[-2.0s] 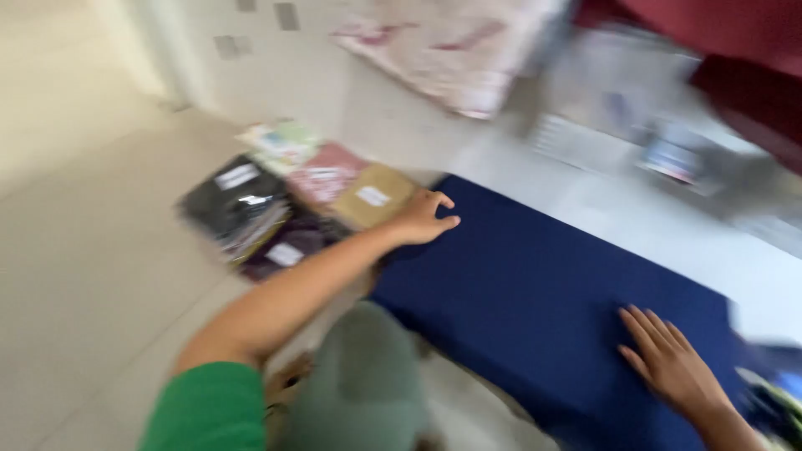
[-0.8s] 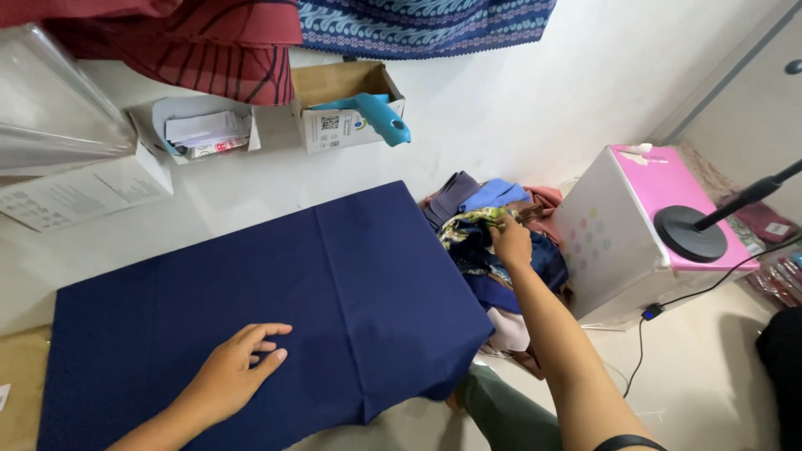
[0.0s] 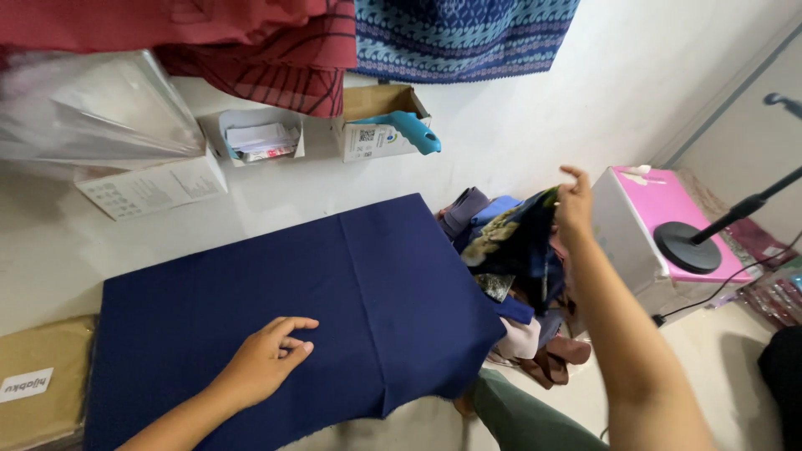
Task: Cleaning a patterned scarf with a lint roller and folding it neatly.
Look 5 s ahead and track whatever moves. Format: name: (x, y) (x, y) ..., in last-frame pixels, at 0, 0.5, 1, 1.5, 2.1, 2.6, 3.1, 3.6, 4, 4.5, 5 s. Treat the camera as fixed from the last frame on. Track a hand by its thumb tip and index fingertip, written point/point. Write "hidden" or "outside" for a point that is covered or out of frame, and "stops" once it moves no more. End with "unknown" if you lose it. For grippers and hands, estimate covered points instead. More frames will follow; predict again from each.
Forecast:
navy floral scarf: (516, 244) (461, 310) (296, 449) outside outside (313, 410) (344, 418) (296, 437) (324, 434) (341, 417) (391, 408)
left hand: (305, 349)/(314, 328) (391, 446)/(382, 312) (274, 349)/(279, 333) (251, 355)/(264, 386) (244, 367)/(256, 370) (191, 339)/(221, 317) (197, 318)/(218, 320) (160, 341)/(173, 302) (236, 387)/(232, 363) (209, 354)/(231, 337) outside
right hand: (563, 193)/(563, 168) (570, 144)/(565, 88) (395, 302)/(398, 261) (297, 378)/(299, 351) (342, 308)/(336, 309) (431, 241)/(425, 253) (464, 227)/(460, 244) (443, 310)/(444, 299) (455, 272)/(446, 273) (505, 302)/(511, 306) (309, 246)/(269, 193)

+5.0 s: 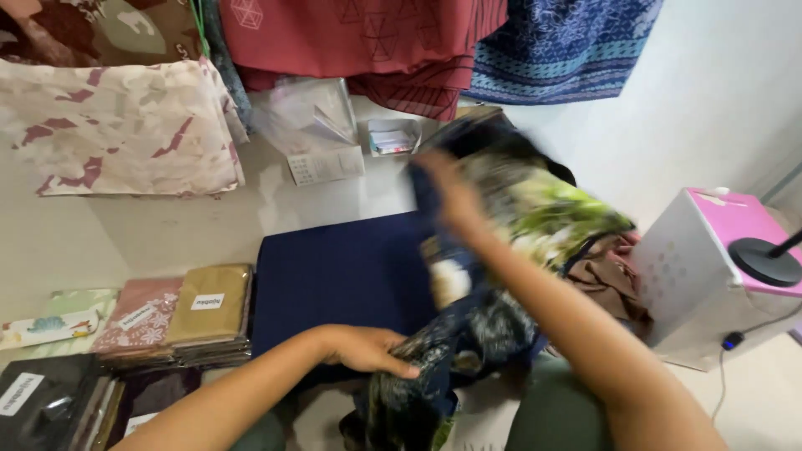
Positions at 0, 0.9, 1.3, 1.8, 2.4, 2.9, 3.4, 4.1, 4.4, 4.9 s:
navy floral scarf: (489, 276) (400, 336) (401, 334) (417, 324) (402, 331) (389, 347) (395, 293) (379, 349) (379, 352) (384, 345)
left hand: (411, 371)/(415, 376) (345, 311)/(329, 304) (346, 294)/(338, 282) (348, 282)/(338, 272) (271, 258)/(272, 254) (279, 283)/(269, 286) (247, 236)/(252, 231) (252, 307)/(237, 313) (252, 316)/(240, 315) (241, 305)/(245, 300)
right hand: (431, 199)/(414, 160) (457, 293)/(477, 275) (475, 319)/(478, 314) (512, 258)/(530, 251) (516, 266)/(526, 232) (506, 298)/(512, 278) (541, 226)/(552, 203) (502, 281)/(509, 279) (484, 285)/(495, 279) (501, 266)/(505, 261)

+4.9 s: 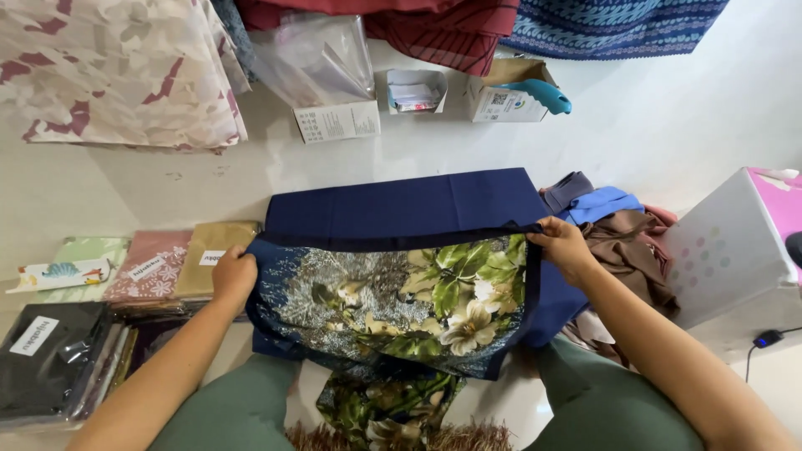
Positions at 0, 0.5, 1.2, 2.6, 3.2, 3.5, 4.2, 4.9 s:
navy floral scarf: (395, 311) (389, 322) (383, 317) (451, 281) (429, 260) (410, 266) (409, 274) (413, 276)
left hand: (249, 260)/(253, 254) (262, 259)/(254, 264) (250, 260)/(244, 266) (184, 178)/(192, 188) (81, 80)/(81, 80) (214, 155)/(205, 156) (289, 194)/(282, 200) (321, 209)/(314, 194)
right hand: (528, 236)/(533, 230) (520, 256)/(525, 247) (502, 245)/(506, 230) outside (797, 11)/outside (601, 104)/(613, 113) (502, 160)/(514, 165) (475, 193)/(475, 184)

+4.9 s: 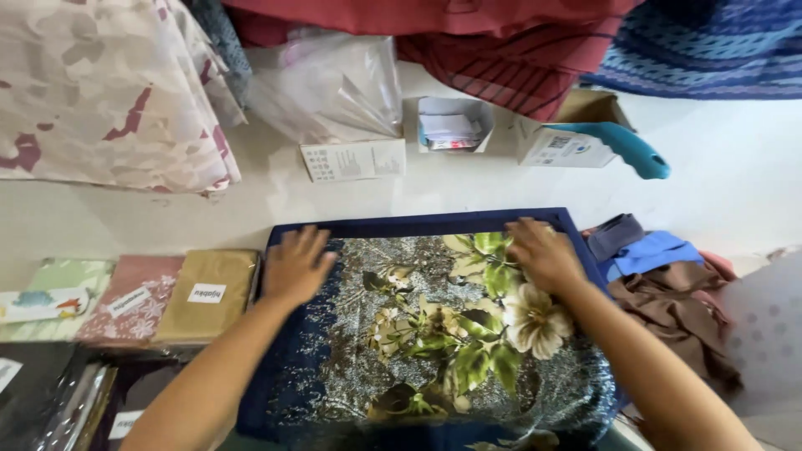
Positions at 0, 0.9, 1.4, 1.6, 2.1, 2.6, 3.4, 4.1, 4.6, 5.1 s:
navy floral scarf: (432, 338) (427, 373) (430, 386) (433, 392) (429, 387) (420, 378) stops
blue lint roller: (620, 142) (620, 142) (620, 142) (620, 142) (620, 142) (620, 142) (497, 337) (299, 312) (404, 354) (329, 267)
left hand: (330, 255)/(324, 234) (279, 388)/(265, 389) (276, 388)/(266, 376) (272, 391)/(258, 369) (267, 401)/(255, 372) (274, 364)/(262, 333) (262, 346)/(255, 320) (247, 339)/(243, 317) (319, 370)/(304, 328) (315, 369)/(303, 329)
right hand: (512, 248)/(514, 238) (601, 373)/(618, 376) (607, 371)/(611, 375) (614, 382)/(626, 368) (606, 383)/(633, 364) (633, 158)/(644, 139) (553, 360)/(527, 320) (325, 326)/(309, 302) (420, 361)/(425, 343) (348, 284)/(342, 261)

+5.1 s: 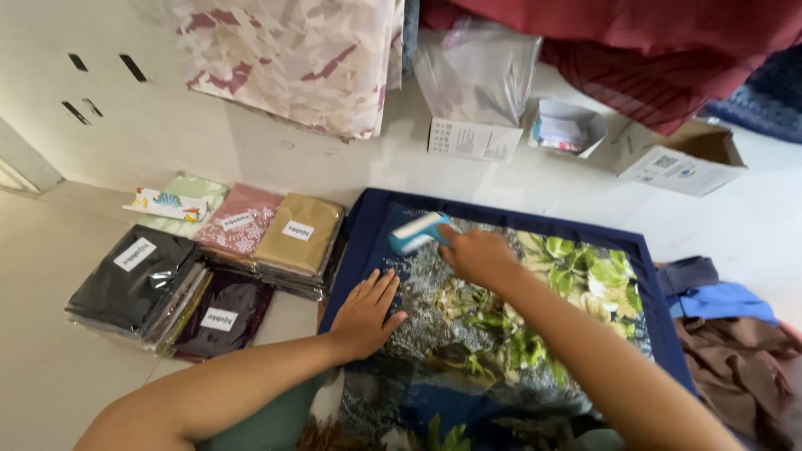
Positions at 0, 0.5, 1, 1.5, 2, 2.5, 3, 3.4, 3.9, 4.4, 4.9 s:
blue lint roller: (430, 233) (511, 328) (463, 230) (547, 337) (498, 232) (576, 357) (538, 232) (598, 375) (571, 231) (623, 372) (611, 242)
right hand: (446, 249)/(442, 230) (532, 335)/(531, 325) (480, 250)/(480, 230) (575, 355)/(571, 337) (522, 257)/(524, 235) (622, 380)/(612, 358) (559, 254)/(562, 235) (650, 395)/(644, 380) (594, 259)/(599, 236) (680, 391)/(667, 372) (634, 268)/(643, 250)

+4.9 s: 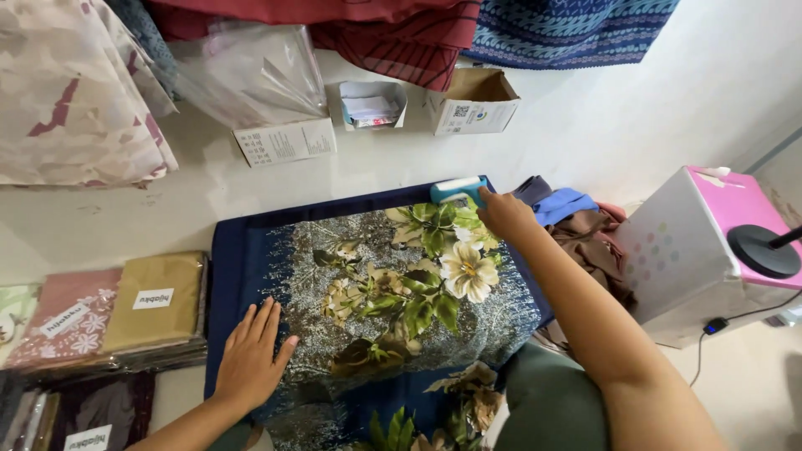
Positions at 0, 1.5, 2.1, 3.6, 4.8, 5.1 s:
navy floral scarf: (386, 332) (386, 332) (386, 332) (401, 358) (376, 310) (377, 289)
blue lint roller: (466, 192) (504, 181) (508, 74) (512, 107) stops
left hand: (293, 340)/(275, 305) (289, 332)/(274, 304) (273, 317)/(266, 297) (248, 442)/(244, 445) (171, 215)/(189, 216) (214, 210)/(214, 218)
right hand: (482, 210)/(484, 191) (541, 195)/(534, 174) (535, 94)/(540, 76) (553, 357)/(561, 363) (543, 167)/(536, 171) (493, 172)/(497, 175)

